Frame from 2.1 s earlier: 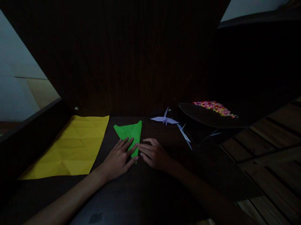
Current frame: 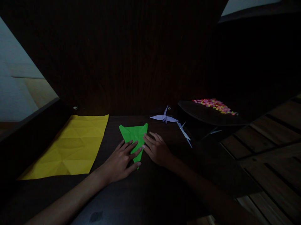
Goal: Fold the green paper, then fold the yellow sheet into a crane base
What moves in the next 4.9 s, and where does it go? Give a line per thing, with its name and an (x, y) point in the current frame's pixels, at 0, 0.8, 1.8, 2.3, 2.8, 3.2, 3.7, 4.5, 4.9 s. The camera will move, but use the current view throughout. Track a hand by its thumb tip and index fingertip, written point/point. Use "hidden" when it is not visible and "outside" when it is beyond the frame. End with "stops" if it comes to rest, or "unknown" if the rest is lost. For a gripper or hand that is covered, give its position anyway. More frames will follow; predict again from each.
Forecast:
green origami paper: (135, 141) (137, 143) (138, 146) (141, 147) (143, 150) (145, 149) (151, 149) stops
left hand: (139, 165)/(143, 150) (139, 171)/(145, 155) (132, 168)/(145, 157) (134, 178)/(146, 159) (134, 186)/(148, 163) (131, 178)/(146, 156) (130, 162)/(143, 151) (132, 162)/(141, 148) (128, 164)/(142, 146)
right hand: (143, 147)/(141, 138) (147, 142)/(146, 134) (148, 143)/(145, 137) (144, 150)/(139, 149) (145, 150)/(135, 144) (148, 151)/(137, 143) (149, 147)/(142, 146) (143, 149)/(139, 143) (143, 149)/(139, 144)

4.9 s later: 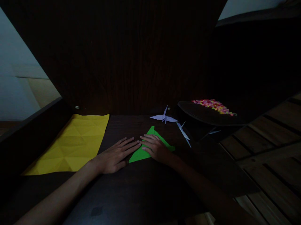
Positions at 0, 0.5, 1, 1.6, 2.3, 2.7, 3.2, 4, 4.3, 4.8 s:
green origami paper: (150, 148) (151, 147) (151, 149) (153, 148) (151, 149) (149, 149) (149, 149) (146, 142) (140, 142) (140, 143)
left hand: (128, 162)/(142, 145) (126, 160)/(139, 142) (126, 154)/(137, 140) (135, 152)/(139, 149) (133, 151)/(135, 151) (130, 150)/(132, 150) (130, 152)/(136, 150) (130, 158)/(134, 159) (136, 157)/(136, 160) (136, 160)/(146, 150)
right hand: (142, 148)/(138, 143) (142, 150)/(137, 148) (141, 150)/(137, 148) (142, 150)/(137, 147) (145, 150)/(137, 145) (146, 151)/(138, 145) (143, 155)/(139, 150) (144, 152)/(136, 150) (144, 149)/(139, 147) (143, 148)/(142, 145)

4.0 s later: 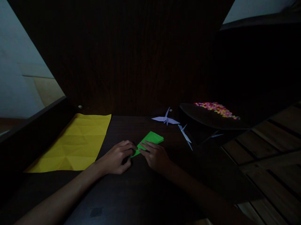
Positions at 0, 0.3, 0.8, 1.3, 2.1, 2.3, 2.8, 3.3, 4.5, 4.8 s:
green origami paper: (147, 143) (142, 144) (141, 144) (141, 147) (142, 149) (145, 152) (145, 153) (145, 152) (145, 147) (145, 147)
left hand: (131, 159)/(135, 160) (137, 158)/(137, 161) (137, 162)/(147, 152) (139, 167)/(148, 157) (140, 171)/(149, 160) (142, 176)/(149, 166) (142, 176)/(150, 163) (142, 176)/(152, 162) (134, 151)/(135, 152) (133, 152)/(133, 155)
right hand: (144, 153)/(137, 151) (145, 150)/(140, 149) (144, 149)/(143, 147) (149, 144)/(148, 142) (145, 146)/(140, 139) (140, 156)/(135, 145) (144, 151)/(138, 142) (146, 146)/(142, 136) (146, 151)/(141, 147) (142, 152)/(141, 151)

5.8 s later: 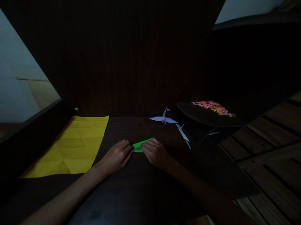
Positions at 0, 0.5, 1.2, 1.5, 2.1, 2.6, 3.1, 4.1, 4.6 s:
green origami paper: (143, 146) (143, 146) (145, 151) (147, 152) (146, 152) (147, 152) (147, 150) (143, 146) (145, 148)
left hand: (133, 150)/(132, 153) (130, 150)/(130, 154) (132, 150)/(135, 154) (133, 152)/(137, 151) (132, 151)/(137, 152) (127, 153)/(139, 155) (123, 151)/(137, 152) (132, 152)/(135, 142) (134, 155)/(140, 144)
right hand: (143, 150)/(141, 151) (146, 149)/(140, 147) (140, 150)/(139, 148) (140, 151)/(138, 149) (140, 150)/(138, 148) (142, 151)/(141, 143) (145, 149)/(145, 139) (140, 151)/(138, 147) (138, 155)/(135, 146)

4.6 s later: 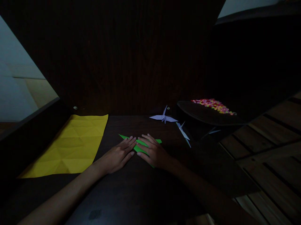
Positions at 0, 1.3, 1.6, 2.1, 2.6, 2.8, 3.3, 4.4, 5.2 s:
green origami paper: (144, 147) (142, 146) (140, 143) (141, 141) (141, 140) (142, 140) (143, 144) stops
left hand: (134, 154)/(140, 143) (129, 147)/(131, 139) (127, 145)/(127, 137) (127, 145)/(126, 136) (126, 145)/(125, 135) (125, 144)/(126, 136) (127, 145)/(131, 143) (130, 149)/(127, 150) (130, 150)/(128, 153)
right hand: (138, 154)/(135, 145) (140, 151)/(138, 148) (140, 150)/(138, 144) (144, 145)/(144, 142) (147, 141)/(149, 144) (149, 138)/(149, 137) (139, 151)/(138, 143) (139, 152)/(138, 144) (145, 148)/(139, 146)

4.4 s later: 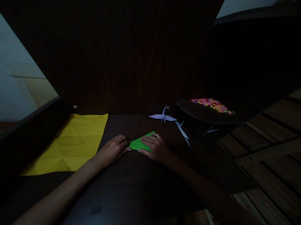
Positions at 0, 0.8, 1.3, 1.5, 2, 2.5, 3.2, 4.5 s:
green origami paper: (143, 143) (143, 141) (142, 136) (143, 135) (144, 148) (144, 148) (144, 148) (143, 144)
left hand: (130, 148)/(127, 148) (130, 148)/(128, 151) (127, 143)/(126, 148) (129, 142)/(127, 149) (133, 150)/(131, 152) (132, 150)/(131, 153) (129, 148)/(130, 151) (129, 154)/(138, 150)
right hand: (139, 151)/(138, 142) (145, 146)/(139, 144) (148, 139)/(142, 131) (146, 141)/(141, 135) (140, 149)/(135, 144) (141, 148)/(135, 144) (145, 146)/(137, 140) (143, 150)/(139, 146)

